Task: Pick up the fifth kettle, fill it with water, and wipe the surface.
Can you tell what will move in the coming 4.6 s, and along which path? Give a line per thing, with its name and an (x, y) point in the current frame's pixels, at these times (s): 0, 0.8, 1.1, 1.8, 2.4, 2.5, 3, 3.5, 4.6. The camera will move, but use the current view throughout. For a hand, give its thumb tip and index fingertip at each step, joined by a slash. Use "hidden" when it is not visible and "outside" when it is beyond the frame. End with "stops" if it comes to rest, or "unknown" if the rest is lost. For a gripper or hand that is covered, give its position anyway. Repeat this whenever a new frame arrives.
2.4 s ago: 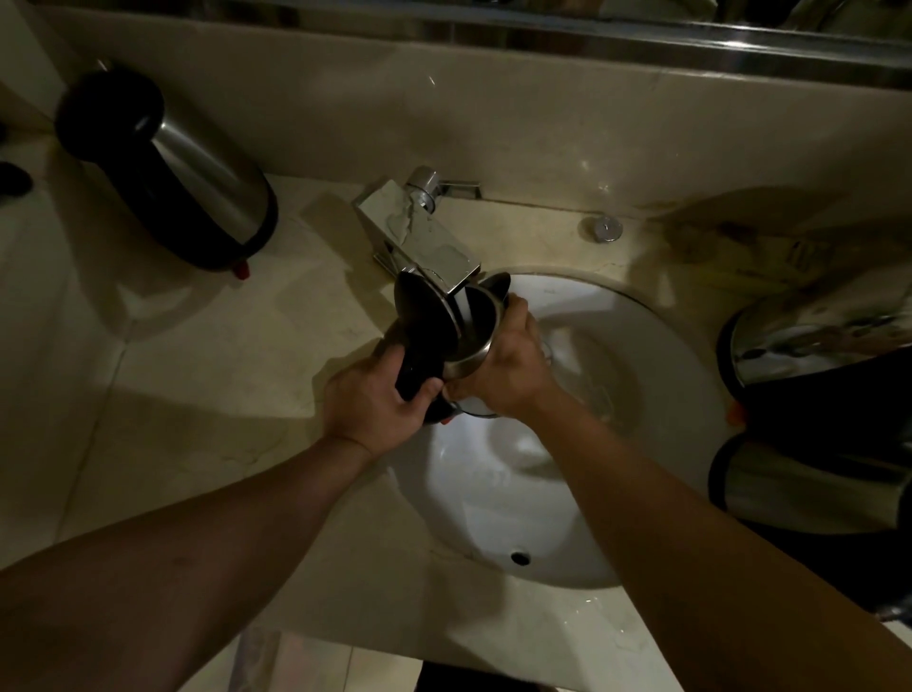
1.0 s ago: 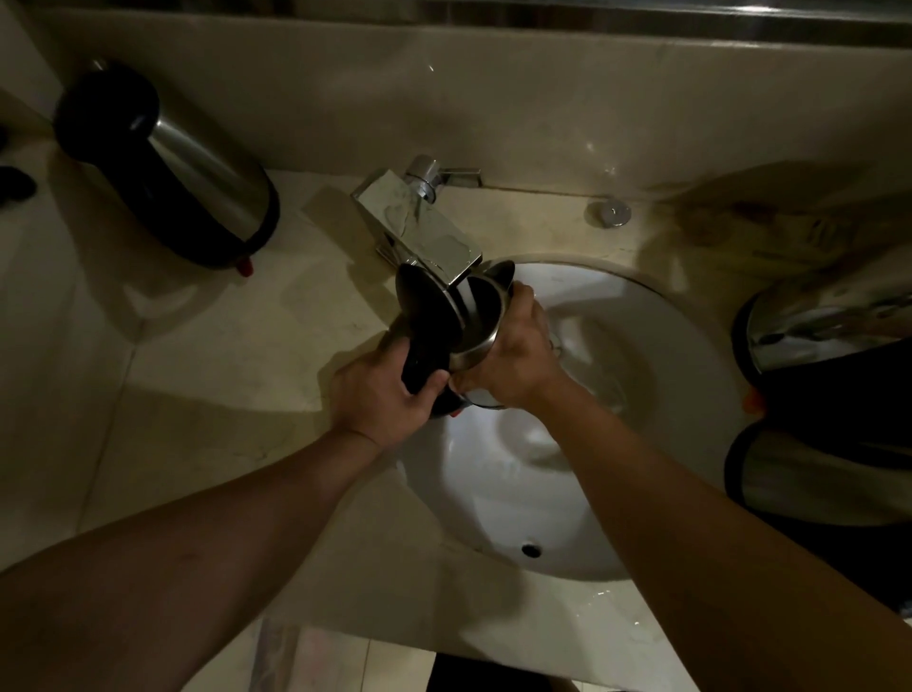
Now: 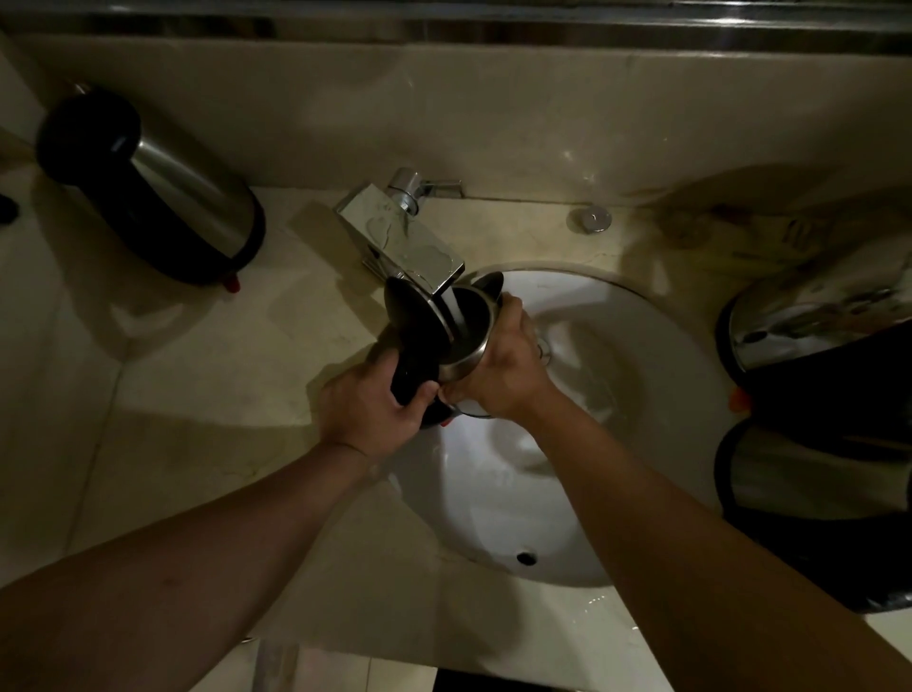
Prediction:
steel kettle with black lid and handle: (440, 345) (441, 347) (442, 347) (441, 347) (437, 345) (438, 344) (440, 345) (451, 349) (478, 375)
left hand: (430, 385)/(400, 351) (432, 383)/(399, 350) (432, 384)/(402, 347) (431, 384)/(401, 349) (427, 382)/(397, 356) (429, 384)/(397, 355) (432, 383)/(403, 339) (429, 382)/(393, 352) (441, 414)/(416, 401)
right hand: (435, 390)/(491, 301) (439, 391)/(493, 301) (440, 392)/(494, 302) (437, 393)/(494, 304) (439, 392)/(492, 300) (438, 391)/(492, 303) (439, 392)/(496, 300) (453, 377)/(487, 317) (492, 425)/(521, 333)

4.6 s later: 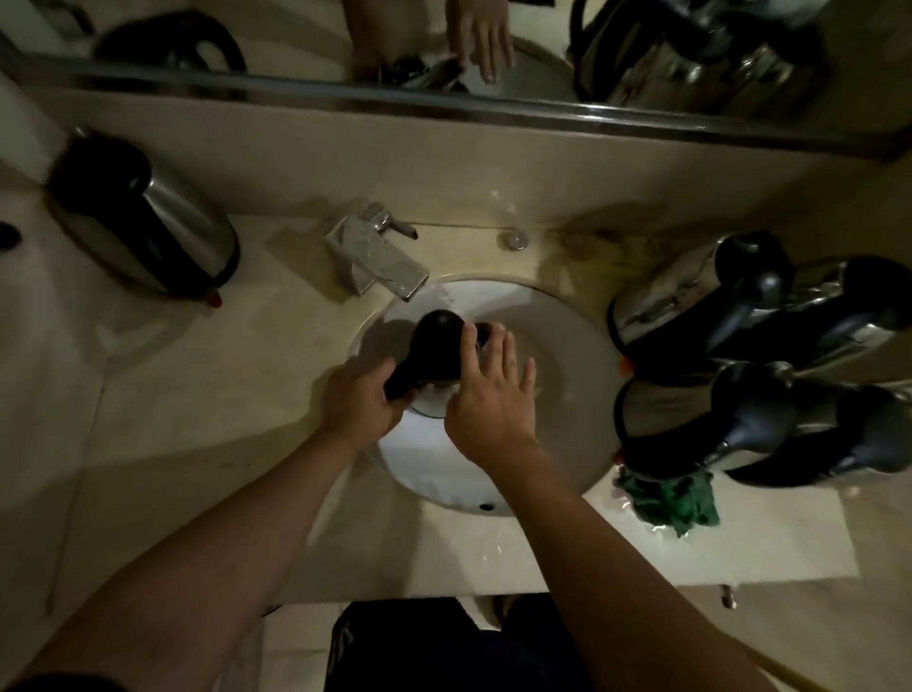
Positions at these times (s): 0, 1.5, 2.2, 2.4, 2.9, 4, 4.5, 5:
steel kettle with black lid and handle: (442, 360) (516, 393) (504, 374) (486, 348) (451, 354) (485, 413) (498, 329) (492, 313)
green cloth: (670, 499) (591, 490) (642, 332) (645, 299) (592, 339) (619, 354) (616, 277) (611, 167)
left hand: (412, 396)/(391, 387) (506, 433)/(506, 434) (519, 421)/(507, 399) (513, 404)/(494, 376) (472, 398)/(467, 364) (444, 464)/(459, 436) (475, 395)/(472, 344) (511, 411)/(478, 347)
right hand: (457, 394)/(473, 324) (672, 481)/(680, 461) (590, 376)/(602, 292) (604, 358)/(621, 257) (561, 390)/(592, 263) (611, 292)/(546, 291) unknown

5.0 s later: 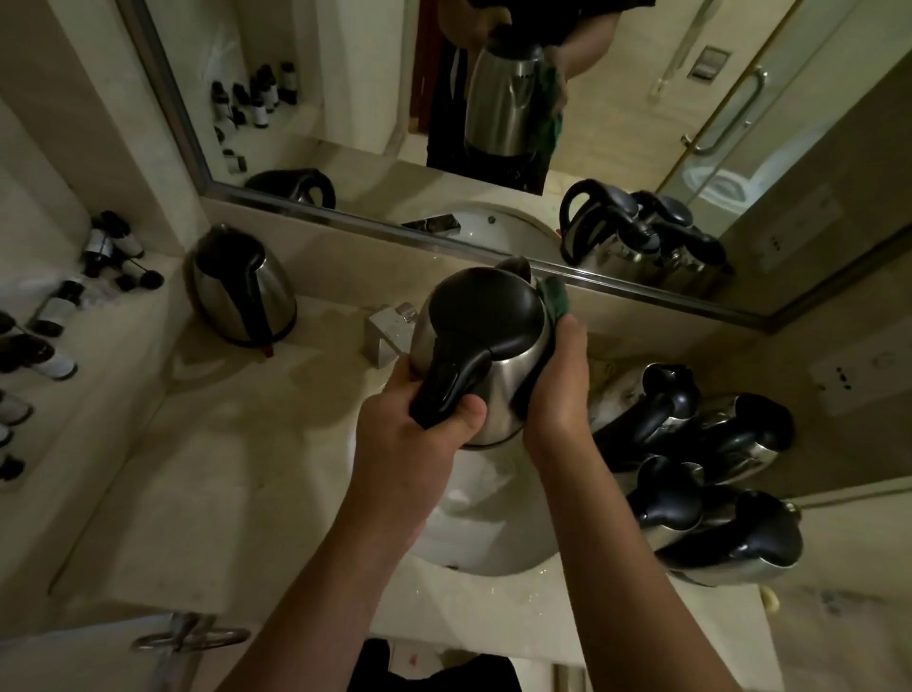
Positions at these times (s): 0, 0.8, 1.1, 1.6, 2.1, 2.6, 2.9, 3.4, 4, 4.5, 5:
steel kettle with black lid and handle: (482, 354) (458, 406) (460, 385) (512, 415) (493, 436) (569, 413) (616, 483) (858, 678) (832, 671) (797, 653) (794, 664)
green cloth: (553, 300) (418, 387) (522, 390) (450, 280) (552, 288) (667, 297) (634, 366) outside (895, 684) (848, 683) (825, 665)
left hand: (485, 402)/(472, 373) (442, 435)/(449, 427) (449, 437)/(455, 426) (434, 452)/(433, 454) (411, 443)/(380, 454) (495, 437)/(525, 456) (550, 483)/(589, 492) (782, 678)/(811, 600) (784, 674)/(768, 593) (734, 652)/(730, 622) (744, 640)/(732, 607)
right hand: (556, 313)/(528, 315) (442, 440)/(402, 385) (484, 437)/(503, 357) (476, 238)/(448, 261) (536, 396)/(528, 404) (662, 303)/(608, 308) (647, 400)/(614, 367) outside (833, 681)/(845, 643) outside/(808, 653) (755, 687)/(778, 651)

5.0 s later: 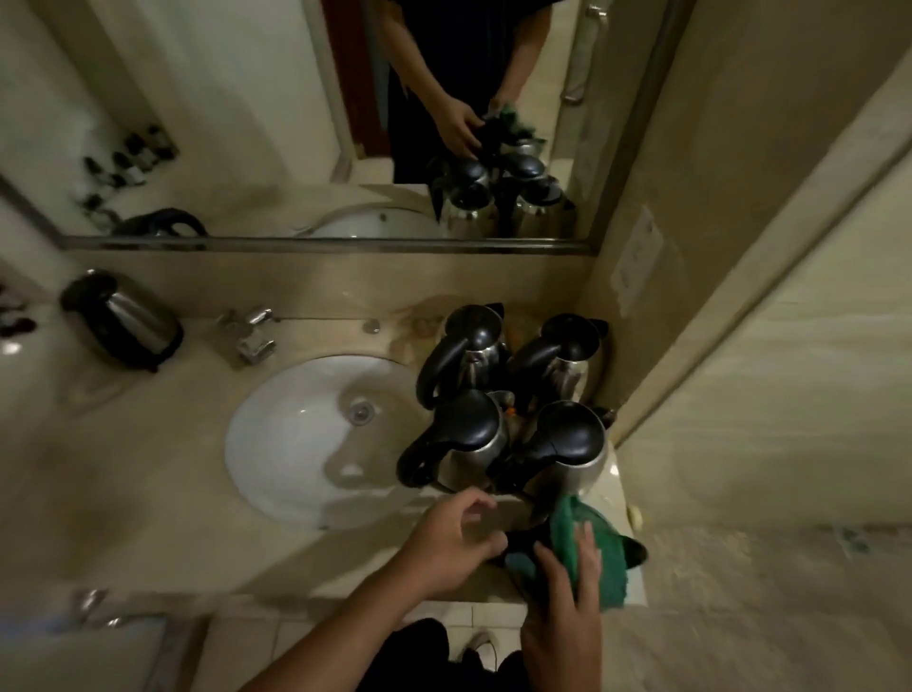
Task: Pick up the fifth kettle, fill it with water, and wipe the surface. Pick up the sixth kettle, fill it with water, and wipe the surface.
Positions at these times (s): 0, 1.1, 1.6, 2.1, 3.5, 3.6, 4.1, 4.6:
steel kettle with black lid and handle: (124, 321) (142, 317) (194, 415) (263, 438) (308, 414) stops
left hand: (506, 537)/(501, 509) (89, 322)/(111, 336) (79, 410)/(62, 432) (193, 413)/(167, 438) (260, 407)/(248, 382) (261, 408)/(248, 382) (266, 410)/(254, 398) (267, 411)/(255, 397)
right hand: (528, 582)/(535, 542) (114, 341)/(106, 333) (203, 321)/(201, 320) (268, 314)/(270, 308) (254, 408)/(304, 368) (255, 408)/(303, 370) (261, 411)/(305, 369) (269, 412)/(308, 369)

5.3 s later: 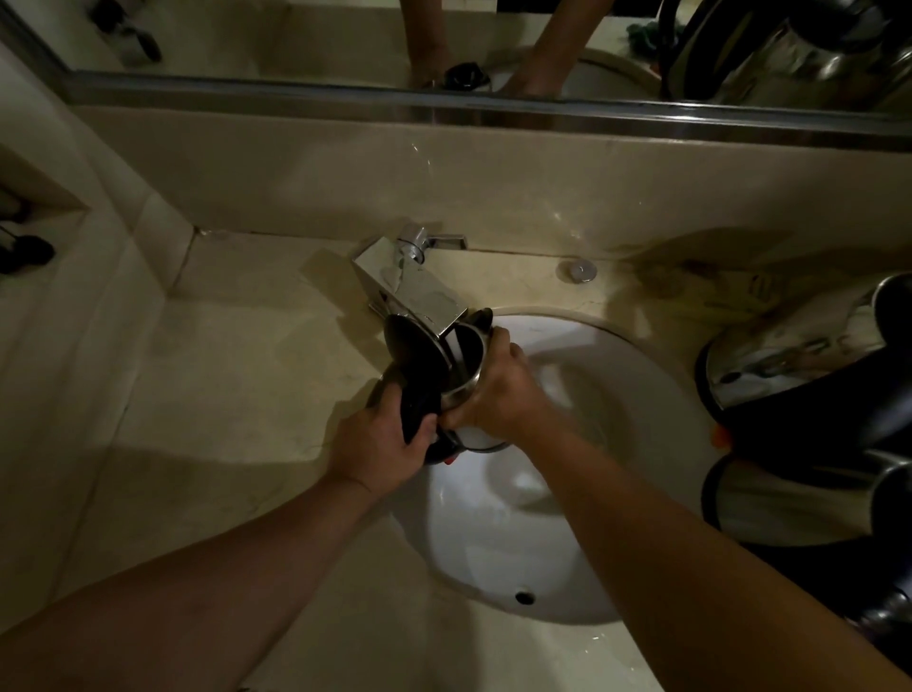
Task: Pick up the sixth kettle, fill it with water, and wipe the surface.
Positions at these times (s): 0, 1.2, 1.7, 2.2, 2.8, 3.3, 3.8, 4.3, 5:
right hand: (435, 419)/(481, 341) (444, 424)/(473, 320) (455, 420)/(463, 341) (456, 418)/(462, 345) (451, 424)/(461, 337) stops

